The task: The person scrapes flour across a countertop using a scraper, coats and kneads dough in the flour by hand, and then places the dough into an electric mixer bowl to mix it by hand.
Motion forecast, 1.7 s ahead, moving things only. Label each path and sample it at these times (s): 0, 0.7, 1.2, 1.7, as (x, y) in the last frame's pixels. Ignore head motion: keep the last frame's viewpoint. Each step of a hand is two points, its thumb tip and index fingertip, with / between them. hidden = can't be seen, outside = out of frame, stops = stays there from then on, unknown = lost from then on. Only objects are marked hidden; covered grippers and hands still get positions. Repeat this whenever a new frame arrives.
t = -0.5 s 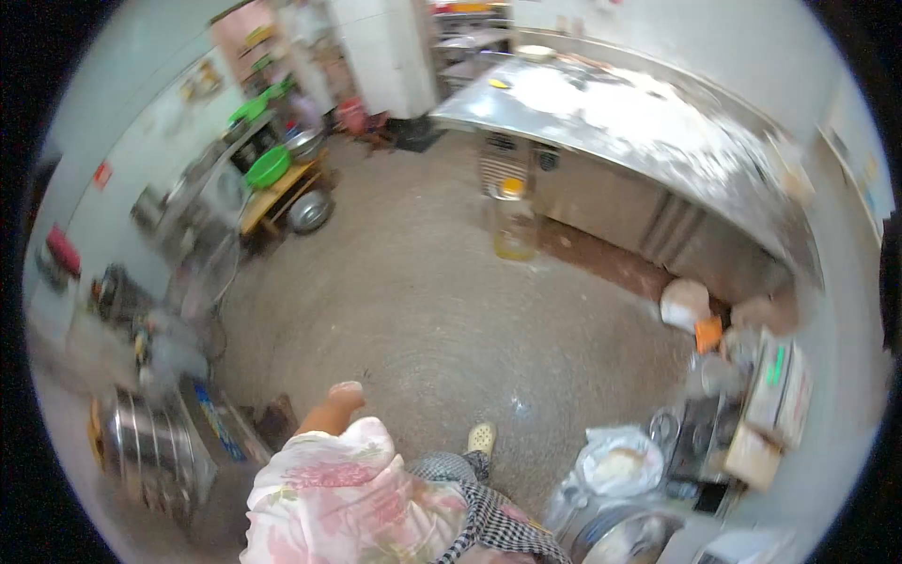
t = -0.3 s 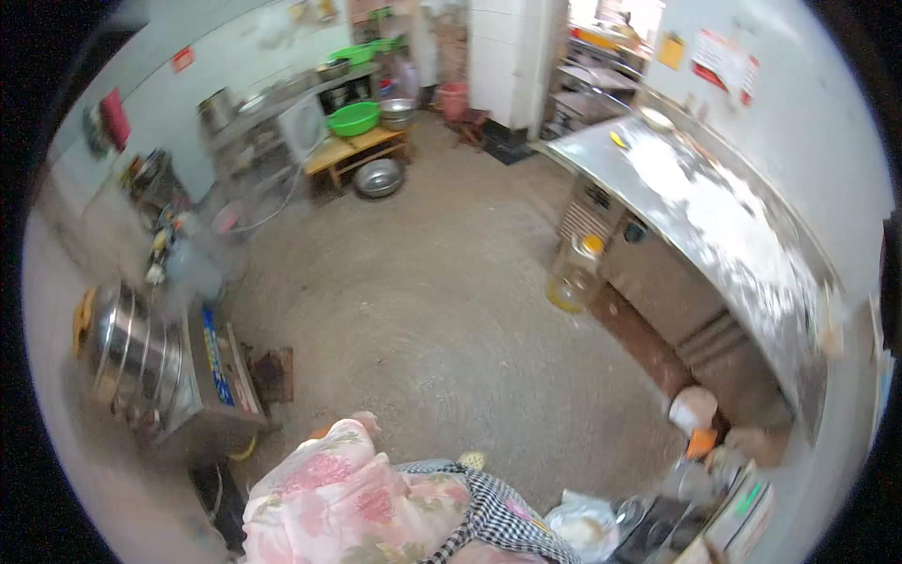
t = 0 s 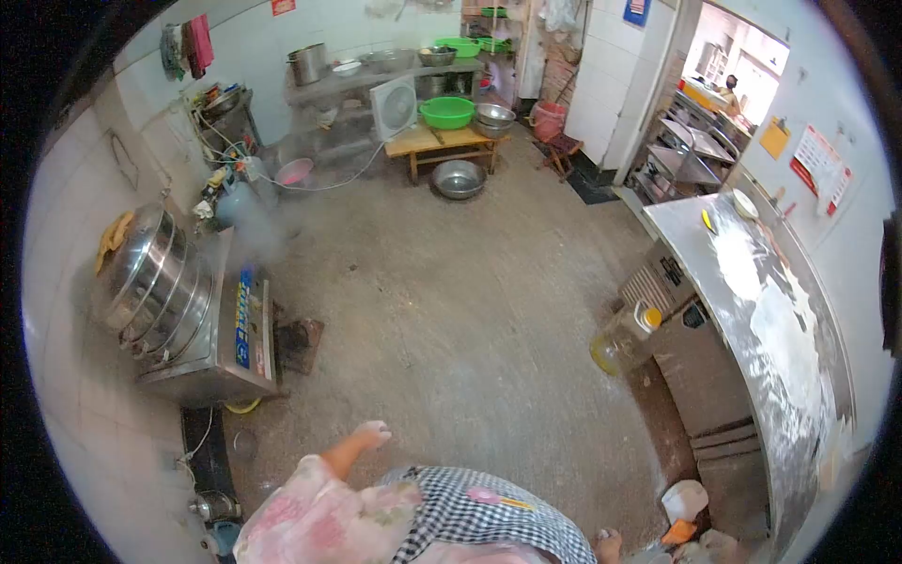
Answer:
left hand: (390, 436)/(387, 430) (428, 376)/(425, 374) (518, 409)/(511, 409) (637, 492)/(627, 487)
right hand: (595, 529)/(600, 526) (585, 491)/(588, 491) outside (634, 563)/outside

